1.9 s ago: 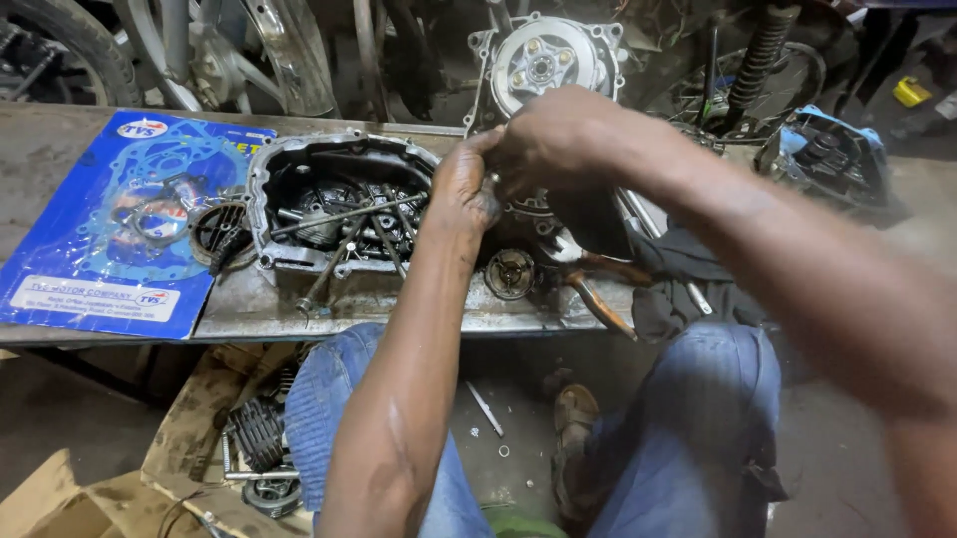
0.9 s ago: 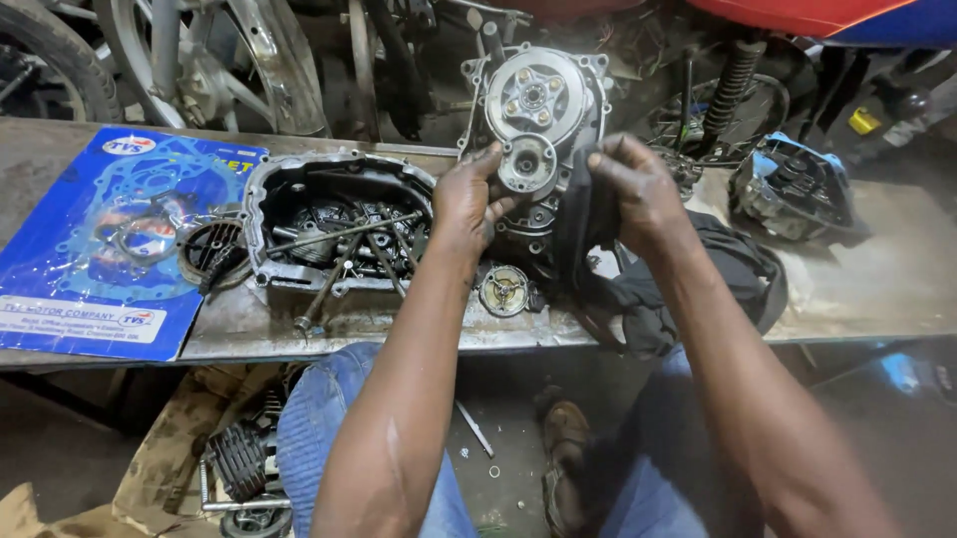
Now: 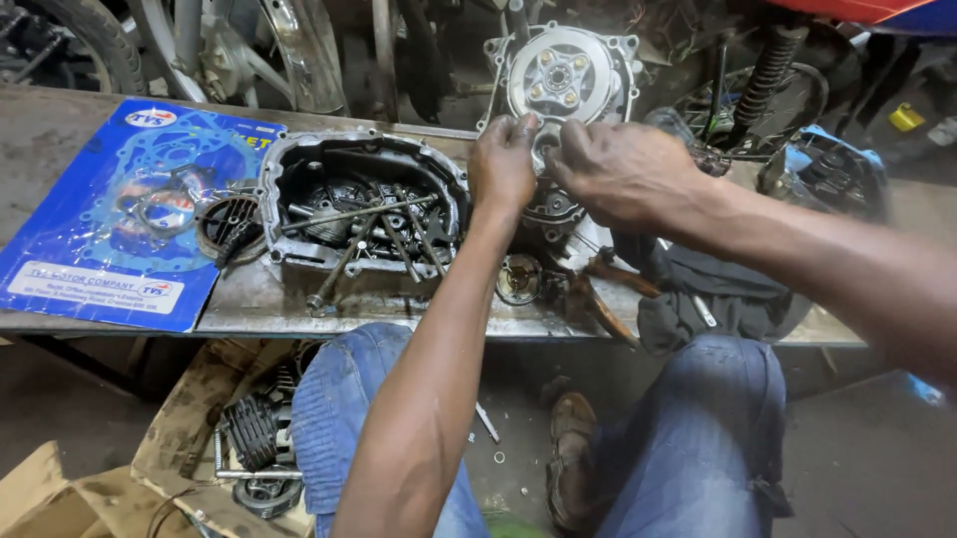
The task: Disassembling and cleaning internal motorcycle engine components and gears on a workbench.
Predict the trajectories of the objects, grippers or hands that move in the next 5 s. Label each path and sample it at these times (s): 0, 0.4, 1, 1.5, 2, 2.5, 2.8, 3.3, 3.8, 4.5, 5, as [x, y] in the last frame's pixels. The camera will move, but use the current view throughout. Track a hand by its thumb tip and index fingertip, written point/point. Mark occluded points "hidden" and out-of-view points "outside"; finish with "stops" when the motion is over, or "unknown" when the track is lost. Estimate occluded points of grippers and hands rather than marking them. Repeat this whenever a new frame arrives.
dark cloth rag: [691, 287] [703, 302] [726, 243] [687, 279] [733, 269] [755, 265] [770, 257] [776, 264] [772, 267] [745, 276] [745, 276]
thin metal pick rod: hidden hidden hidden hidden hidden hidden hidden hidden hidden [586, 240] [684, 156]
left hand: [541, 119]/[536, 140] [536, 121]/[532, 142] [531, 119]/[534, 142] [529, 127]/[529, 156] [526, 129]/[529, 153] [525, 116]/[527, 137] [525, 122]/[527, 143] [521, 124]/[527, 142] [521, 123]/[522, 140] [552, 170]/[528, 141] [521, 144]/[514, 144]
right hand: [597, 172]/[583, 170] [567, 197]/[572, 195] [578, 156]/[567, 136] [579, 163]/[571, 157] [550, 184]/[541, 185] [567, 227]/[564, 215] [554, 176]/[556, 158] [563, 167]/[557, 161] [539, 176]/[537, 172] [603, 243]/[600, 237] [716, 181]/[708, 157]

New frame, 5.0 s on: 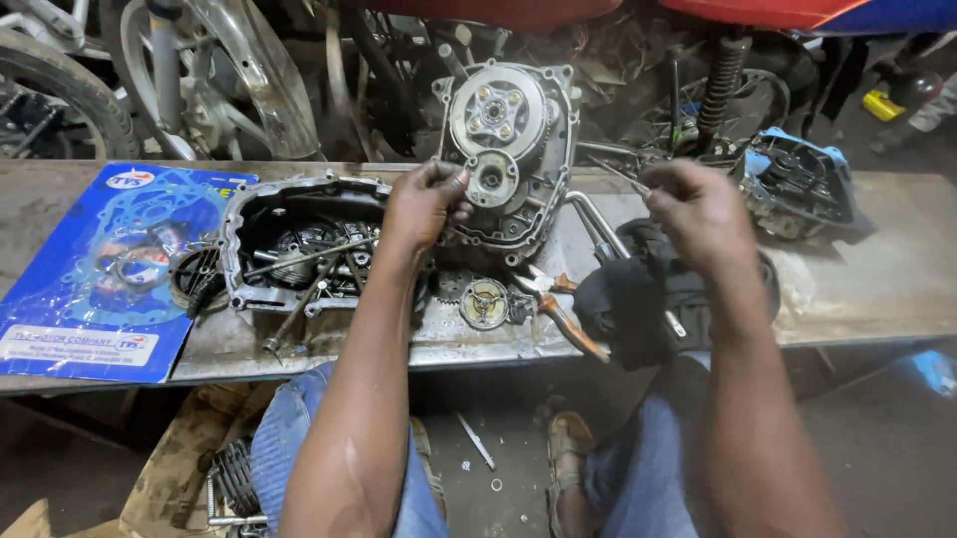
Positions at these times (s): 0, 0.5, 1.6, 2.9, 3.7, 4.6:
thin metal pick rod: [622, 176] [539, 203] [499, 181] [523, 195] [500, 192] hidden
right hand: [650, 198]/[642, 176] [561, 185]/[547, 179] [493, 152]/[510, 144] [545, 202]/[526, 192] [504, 177]/[543, 160] [506, 239]/[479, 215]

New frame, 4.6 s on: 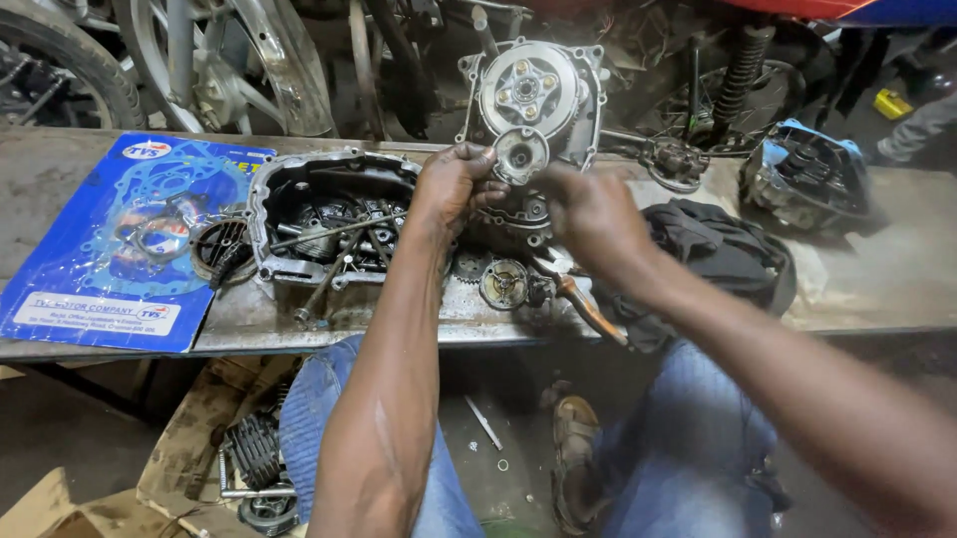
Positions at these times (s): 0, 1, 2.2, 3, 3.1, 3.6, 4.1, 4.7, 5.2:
thin metal pick rod: hidden [541, 185] [543, 189] [537, 163] [541, 157] [578, 176] [550, 172] [571, 180] [549, 234]
left hand: [491, 150]/[491, 158] [488, 142]/[487, 155] [477, 147]/[494, 170] [491, 160]/[524, 173] [492, 162]/[516, 165] [489, 148]/[540, 193] [493, 161]/[507, 185] [485, 150]/[522, 176] [519, 224]/[510, 228]
right hand: [542, 213]/[514, 190] [547, 196]/[542, 191] [552, 193]/[541, 188] [570, 144]/[556, 163] [553, 135]/[556, 152] [611, 135]/[600, 162] [574, 172]/[554, 166] [591, 155]/[578, 161] [579, 232]/[572, 218]

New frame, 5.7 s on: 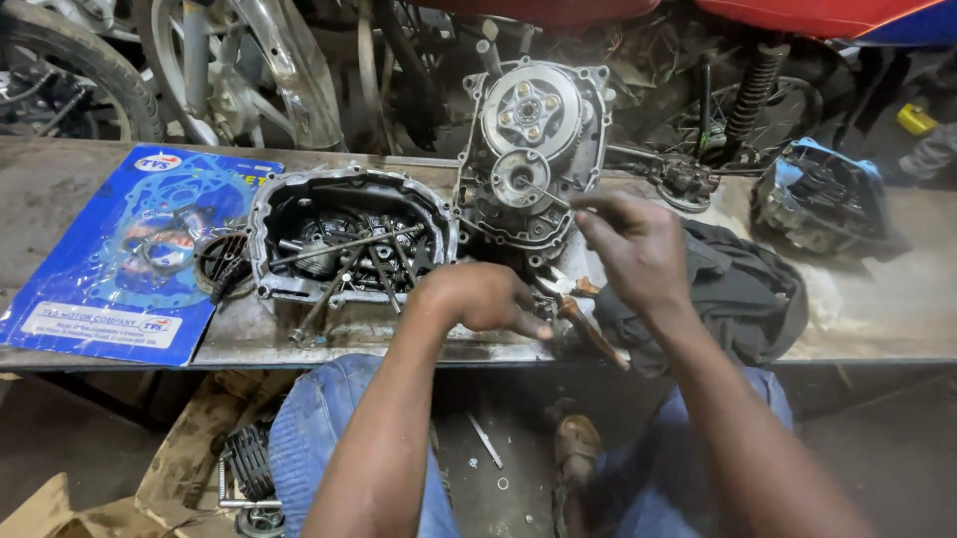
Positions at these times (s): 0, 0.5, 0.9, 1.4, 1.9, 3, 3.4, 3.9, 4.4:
thin metal pick rod: [556, 199] [525, 179] [524, 168] [533, 203] [578, 196] [532, 178] [537, 178] [527, 176] [527, 175]
left hand: [560, 327]/[532, 308] [496, 201]/[495, 176] [499, 204]/[492, 171] [502, 170]/[506, 192] [424, 250]/[434, 236] [505, 197]/[503, 161] [512, 209]/[512, 157] [515, 192]/[508, 157] [519, 192]/[520, 149]
right hand: [576, 216]/[565, 197] [548, 195]/[532, 184] [578, 164]/[552, 173] [566, 214]/[555, 198] [614, 223]/[602, 204] [530, 237]/[523, 207] [545, 249]/[539, 200] [540, 246]/[525, 200] [537, 239]/[520, 195]

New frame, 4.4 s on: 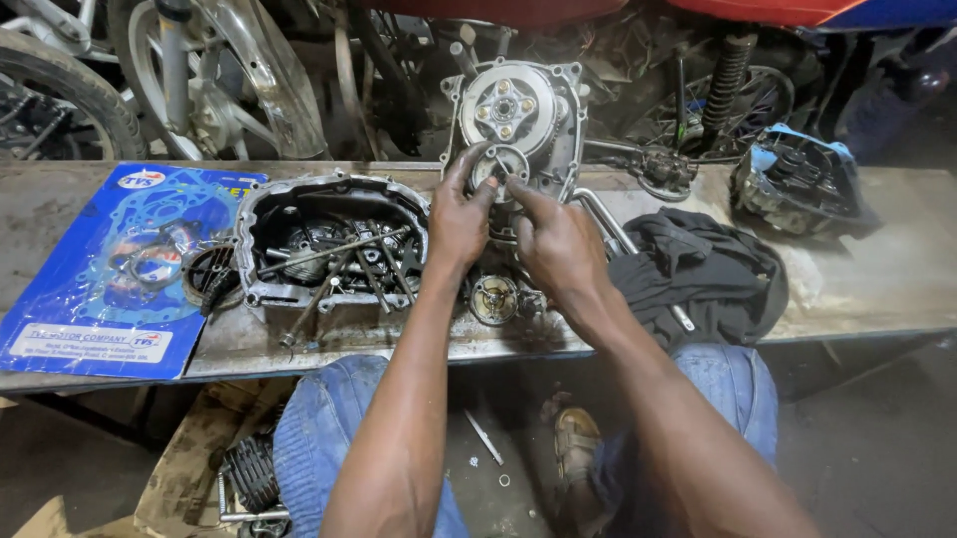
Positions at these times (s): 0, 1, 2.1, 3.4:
left hand: [497, 185]/[496, 144] [498, 188]/[490, 146] [480, 174]/[478, 177] [488, 185]/[486, 154]
right hand: [516, 229]/[497, 187] [507, 221]/[494, 174] [508, 226]/[494, 187] [494, 218]/[487, 193]

